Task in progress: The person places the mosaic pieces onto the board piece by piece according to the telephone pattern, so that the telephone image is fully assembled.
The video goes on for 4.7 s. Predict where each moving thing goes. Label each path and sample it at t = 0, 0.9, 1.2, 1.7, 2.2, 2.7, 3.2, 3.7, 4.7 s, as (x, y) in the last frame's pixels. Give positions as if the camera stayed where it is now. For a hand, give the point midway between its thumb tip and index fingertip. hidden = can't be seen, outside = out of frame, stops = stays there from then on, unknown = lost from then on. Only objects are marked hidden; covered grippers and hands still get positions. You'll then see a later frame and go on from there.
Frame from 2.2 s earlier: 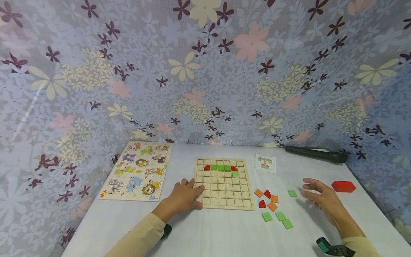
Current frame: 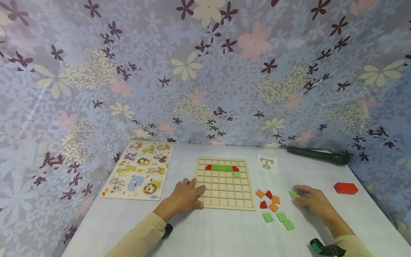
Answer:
green square tile: (293, 194) (292, 195) (292, 190) (276, 170) (242, 156) (222, 155) (210, 170) stops
right hand: (296, 191) (295, 194) (294, 189) (278, 169) (247, 155) (228, 154) (215, 169) (214, 172) (293, 168)

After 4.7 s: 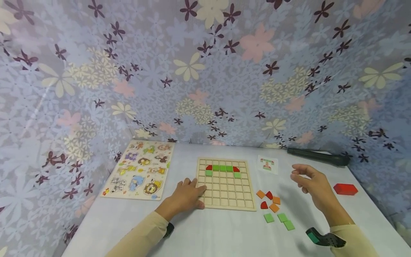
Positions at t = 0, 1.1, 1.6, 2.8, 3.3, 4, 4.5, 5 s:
orange square tile: (277, 201) (277, 201) (276, 199) (259, 166) (233, 167) (223, 174) stops
right hand: (293, 169) (279, 197) (280, 198) (263, 164) (238, 166) (228, 173) (241, 163) (266, 175)

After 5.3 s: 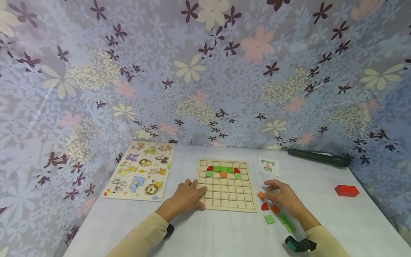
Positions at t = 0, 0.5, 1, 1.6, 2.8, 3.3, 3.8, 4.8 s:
orange square tile: (261, 196) (262, 195) (266, 192) (269, 175) (236, 168) (225, 178) (224, 181) (224, 181)
right hand: (267, 188) (264, 195) (269, 191) (272, 172) (241, 167) (231, 177) (229, 180) (281, 195)

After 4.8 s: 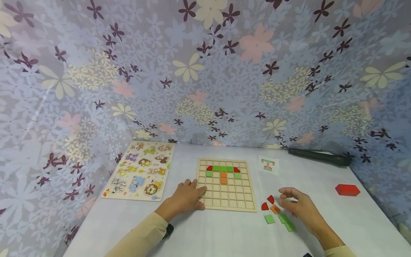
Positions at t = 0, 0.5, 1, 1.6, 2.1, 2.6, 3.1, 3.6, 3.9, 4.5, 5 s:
orange square tile: (275, 209) (274, 208) (273, 207) (279, 192) (270, 175) (253, 168) (239, 167) (226, 179) (224, 186) stops
right hand: (281, 194) (276, 204) (276, 206) (280, 189) (272, 173) (257, 167) (244, 166) (233, 177) (231, 185) (251, 169) (281, 172)

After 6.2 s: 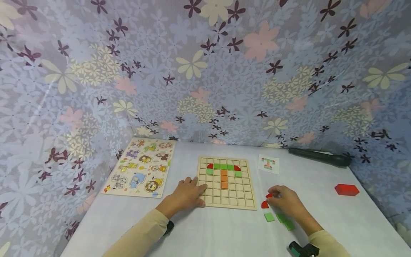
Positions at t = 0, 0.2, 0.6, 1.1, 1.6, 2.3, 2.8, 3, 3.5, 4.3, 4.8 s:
red quarter-circle tile: (270, 196) (271, 196) (274, 194) (276, 185) (264, 171) (244, 170) (236, 178) (234, 180) (233, 184) stops
right hand: (272, 196) (272, 196) (274, 194) (276, 183) (264, 169) (246, 169) (239, 179) (238, 181) (239, 182) (251, 175) (272, 185)

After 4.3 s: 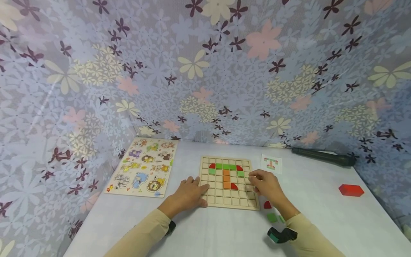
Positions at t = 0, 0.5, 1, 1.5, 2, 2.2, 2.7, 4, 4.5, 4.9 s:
red quarter-circle tile: (267, 205) (267, 205) (266, 204) (268, 200) (268, 195) (268, 190) (251, 174) (219, 184) stops
right hand: (253, 175) (275, 185) (269, 200) (271, 199) (274, 196) (273, 189) (256, 171) (225, 184) (236, 172) (279, 180)

